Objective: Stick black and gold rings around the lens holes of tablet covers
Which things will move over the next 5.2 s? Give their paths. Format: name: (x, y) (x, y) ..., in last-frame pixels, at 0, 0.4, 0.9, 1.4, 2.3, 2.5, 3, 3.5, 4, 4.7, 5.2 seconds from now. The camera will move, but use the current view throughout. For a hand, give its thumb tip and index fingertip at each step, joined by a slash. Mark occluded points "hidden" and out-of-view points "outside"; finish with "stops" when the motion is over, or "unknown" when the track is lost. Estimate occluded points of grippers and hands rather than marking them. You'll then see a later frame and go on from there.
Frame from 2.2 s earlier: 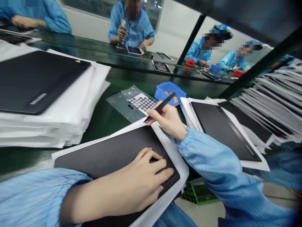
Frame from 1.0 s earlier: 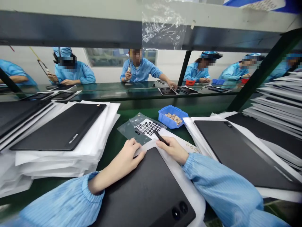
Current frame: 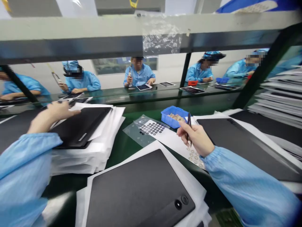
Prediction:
black tweezers: (189, 127) (202, 138) (202, 140) (201, 143) (208, 181) (208, 181) (210, 183) (219, 191) (221, 198) (180, 105) (141, 125)
left hand: (92, 105)/(76, 105) (183, 156)/(182, 151) (184, 157)/(185, 159) (183, 156)/(184, 158) (179, 210)/(190, 212) (180, 210)/(191, 211) (179, 208)/(191, 208) (173, 207)/(189, 203) (177, 199)/(179, 201) (148, 147)/(148, 149) (134, 133)/(132, 132)
right hand: (179, 121)/(179, 135) (188, 137)/(192, 141) (192, 138)/(195, 143) (195, 138)/(199, 144) (200, 179)/(200, 187) (199, 179)/(200, 187) (199, 182)/(200, 189) (208, 192)/(206, 187) (203, 198)/(203, 197) (178, 107)/(177, 103) (141, 128)/(144, 130)

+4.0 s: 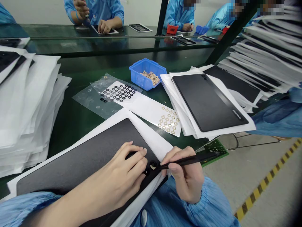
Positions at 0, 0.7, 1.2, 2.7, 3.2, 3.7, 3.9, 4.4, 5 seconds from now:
black tweezers: (188, 161) (153, 53) (98, 89) (103, 88) (101, 90) (104, 72) (106, 82) (165, 145) (160, 147)
left hand: (143, 171)/(146, 170) (107, 119)/(108, 121) (90, 101)/(87, 101) (98, 90)/(102, 92) (98, 91)/(102, 92) (97, 97)/(98, 101) (90, 108)/(72, 117) (142, 154)/(126, 159) (143, 152)/(129, 157)
right hand: (170, 163)/(171, 165) (151, 57)/(149, 49) (98, 94)/(104, 96) (101, 94)/(104, 97) (96, 97)/(106, 98) (100, 86)/(102, 91) (107, 103)/(110, 106) (156, 162)/(158, 163) (157, 160)/(162, 163)

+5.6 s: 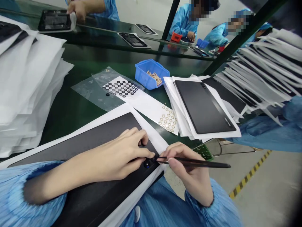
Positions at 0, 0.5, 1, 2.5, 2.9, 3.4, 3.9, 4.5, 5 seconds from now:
black tweezers: (193, 163) (189, 164) (191, 169) (189, 159) (189, 159) (131, 81) (113, 76) (138, 104) (159, 84)
black tablet cover: (90, 170) (90, 170) (90, 170) (90, 170) (90, 170) (90, 170) (90, 170) (116, 155) (116, 145)
white foam sheet: (149, 128) (149, 128) (149, 128) (149, 128) (149, 128) (149, 128) (149, 128) (156, 133) (164, 116)
left hand: (142, 157)/(155, 160) (144, 156)/(152, 162) (143, 156)/(148, 163) (143, 156)/(152, 161) (143, 155)/(150, 161) (142, 156)/(142, 158) (141, 154)/(141, 154) (120, 109)/(114, 116) (109, 111)/(97, 117)
right hand: (169, 157)/(168, 163) (162, 158)/(167, 165) (162, 157)/(164, 164) (165, 155)/(167, 158) (163, 156)/(165, 158) (111, 92)/(121, 95) (102, 86)/(113, 95) (128, 108)/(141, 114) (142, 97)/(148, 98)

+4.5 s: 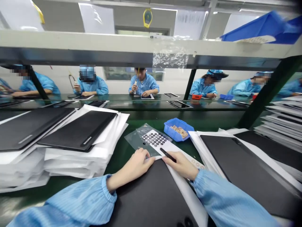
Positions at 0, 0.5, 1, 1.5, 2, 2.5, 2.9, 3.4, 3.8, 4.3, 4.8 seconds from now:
black tweezers: (168, 155) (182, 143) (173, 152) (195, 154) (208, 169) (208, 169) (208, 193) (212, 195) (212, 196) (215, 198) (221, 204)
black tablet cover: (149, 202) (151, 188) (84, 121) (81, 126) stops
white foam sheet: (186, 189) (191, 169) (110, 122) (113, 123) stops
left hand: (155, 156)/(150, 162) (151, 158)/(142, 161) (69, 112)/(69, 115) (121, 122)/(118, 117) (188, 189)/(189, 182) (189, 189)/(190, 181) (172, 190)/(181, 188) (163, 212)/(189, 217) (164, 211)/(188, 215) (167, 213)/(185, 212) (171, 208)/(188, 209)
right hand: (161, 157)/(170, 164) (171, 151)/(175, 151) (166, 148)/(169, 158) (190, 139)/(188, 155) (199, 164)/(202, 169) (199, 164)/(203, 169) (202, 185)/(201, 193) (205, 189)/(205, 198) (203, 190)/(203, 198) (203, 193)/(204, 199) (210, 201)/(208, 198)

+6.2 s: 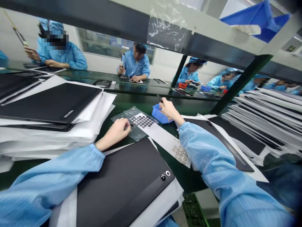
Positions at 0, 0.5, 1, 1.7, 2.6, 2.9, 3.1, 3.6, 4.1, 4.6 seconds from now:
black tweezers: (161, 102) (137, 120) (142, 113) (136, 118) (144, 114) (153, 120) (167, 145) (182, 164) (179, 164) (173, 167)
black ring: hidden hidden hidden hidden hidden hidden (160, 158) (171, 173) stops
left hand: (130, 129)/(130, 130) (125, 125)/(120, 132) (132, 122)/(128, 131) (134, 120)/(135, 121) (132, 125)/(129, 129) (128, 130)/(117, 136) (147, 146)/(136, 150) (157, 163)/(151, 168) stops
right hand: (159, 105)/(158, 106) (134, 124)/(136, 125) (138, 118)/(138, 120) (135, 122)/(136, 124) (137, 120)/(139, 122) (146, 129)/(148, 132) (160, 155)/(161, 158) (172, 171)/(174, 173) (171, 173)/(171, 175) (170, 172)/(181, 174)

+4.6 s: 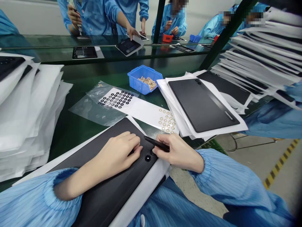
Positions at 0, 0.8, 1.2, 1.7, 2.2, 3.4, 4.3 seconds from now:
black tweezers: (157, 144) (181, 145) (179, 150) (181, 152) (182, 155) (181, 150) (182, 151)
left hand: (139, 146)/(131, 153) (141, 154)/(153, 150) stops
right hand: (155, 150)/(165, 150) (169, 141)/(167, 147) (165, 147)/(166, 151) stops

